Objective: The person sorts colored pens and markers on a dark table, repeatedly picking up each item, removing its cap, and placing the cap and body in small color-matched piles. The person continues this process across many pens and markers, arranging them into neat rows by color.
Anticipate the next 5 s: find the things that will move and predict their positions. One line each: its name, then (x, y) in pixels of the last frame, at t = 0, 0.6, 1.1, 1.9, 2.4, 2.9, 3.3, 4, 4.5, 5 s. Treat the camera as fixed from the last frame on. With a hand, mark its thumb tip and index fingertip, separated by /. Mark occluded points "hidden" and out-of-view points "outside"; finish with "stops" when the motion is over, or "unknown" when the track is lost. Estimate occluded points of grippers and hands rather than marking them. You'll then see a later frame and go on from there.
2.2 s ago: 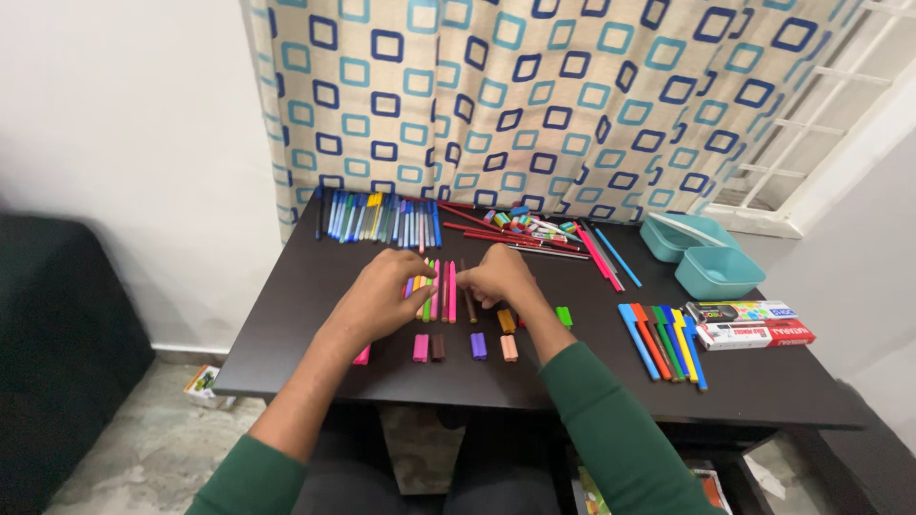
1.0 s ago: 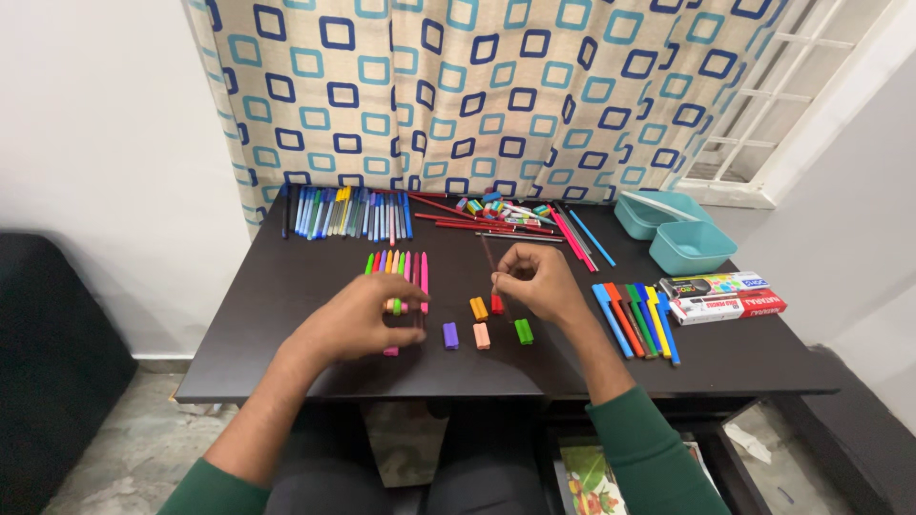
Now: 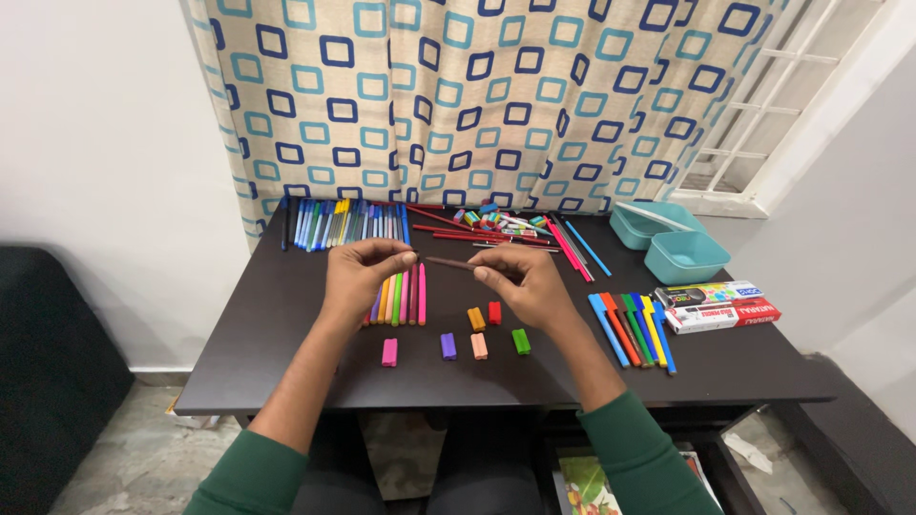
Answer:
brown marker: (457, 265) (459, 276) (482, 276) (577, 311) (596, 337) (596, 336) (602, 328) (599, 335) stops
brown marker cap: (409, 257) (437, 272) (464, 270) (561, 282) (583, 312) (583, 313) (591, 302) (583, 303) stops
left hand: (412, 258)/(409, 252) (436, 269)/(433, 262) (462, 267)/(458, 264) (570, 275)/(559, 270) (592, 304)/(580, 294) (595, 309)/(582, 298) (587, 293)/(578, 271) (351, 262)/(351, 251) (336, 270)/(333, 259) (336, 272)/(335, 262)
right hand: (478, 275)/(473, 265) (468, 282)/(463, 274) (491, 282)/(487, 276) (592, 351)/(595, 329) (608, 363)/(610, 350) (609, 360)/(608, 351) (599, 346)/(605, 334) (443, 273)/(449, 267) (426, 280)/(438, 280) (428, 285)/(442, 283)

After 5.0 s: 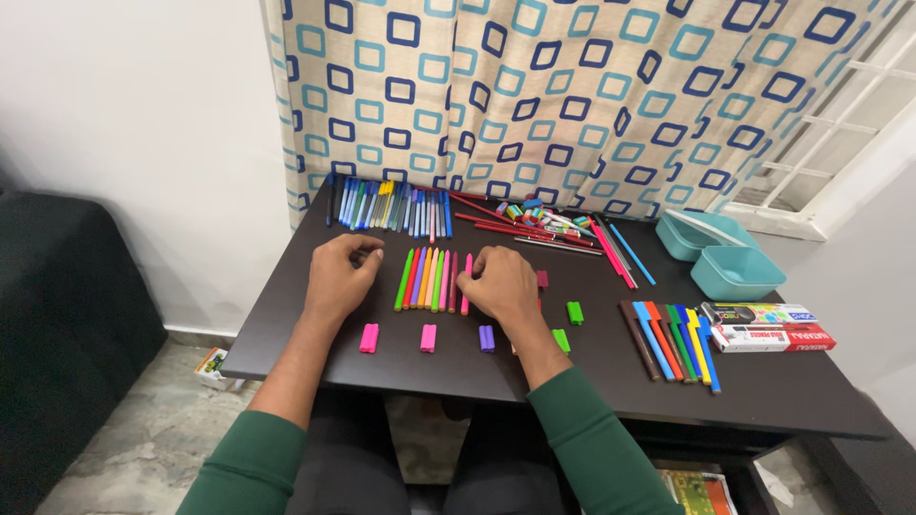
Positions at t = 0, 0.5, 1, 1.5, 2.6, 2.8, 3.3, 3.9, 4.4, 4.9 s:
bright pink marker: (467, 283) (477, 262) (469, 228) (460, 232) (435, 247) (435, 250) (434, 250) (433, 257) (434, 259) (442, 253)
bright pink marker cap: (369, 338) (369, 338) (369, 338) (371, 332) (389, 237) (389, 239) (388, 238) (405, 250) (408, 252) (410, 240)
left hand: (378, 251)/(377, 242) (381, 249)/(378, 241) (366, 309)/(362, 277) (367, 351)/(371, 316) (392, 244)/(372, 241) (392, 245)/(376, 240) (392, 243)/(375, 241) (399, 249)/(390, 249) (406, 253)/(396, 255) (402, 232)/(394, 233)
right hand: (465, 274)/(480, 273) (474, 268)/(488, 269) (471, 242)/(479, 243) (465, 246)/(471, 243) (454, 255)/(447, 244) (455, 258)/(446, 246) (455, 258)/(446, 246) (445, 263)/(439, 252) (458, 269)/(442, 254) (462, 269)/(449, 243)

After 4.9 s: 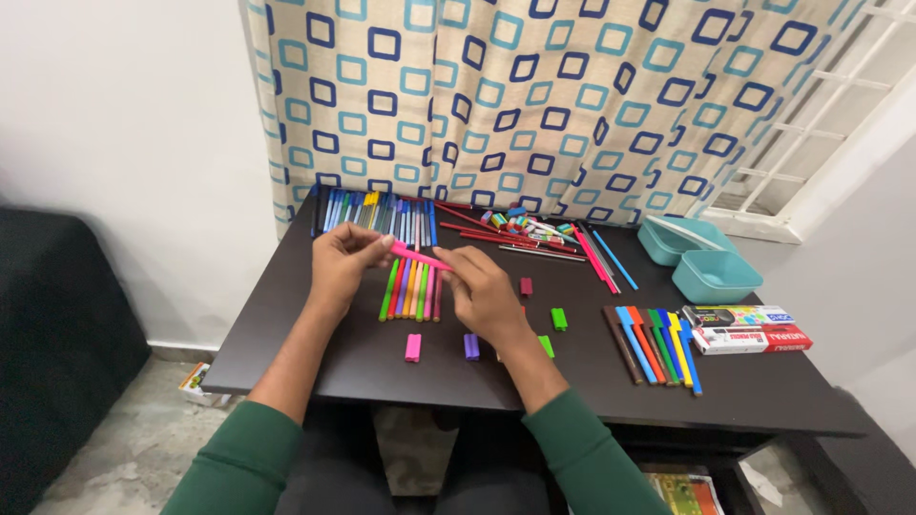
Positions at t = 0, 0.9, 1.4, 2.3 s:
bright pink marker: (428, 260) (609, 326) (615, 338) (629, 334)
bright pink marker cap: (396, 248) (597, 302) (603, 315) (621, 311)
left hand: (388, 240)/(380, 241) (602, 292)/(594, 285) (610, 307)/(601, 300) (607, 302)/(598, 286)
right hand: (448, 275)/(435, 250) (631, 370)/(621, 353) (634, 380)/(623, 362) (634, 376)/(632, 362)

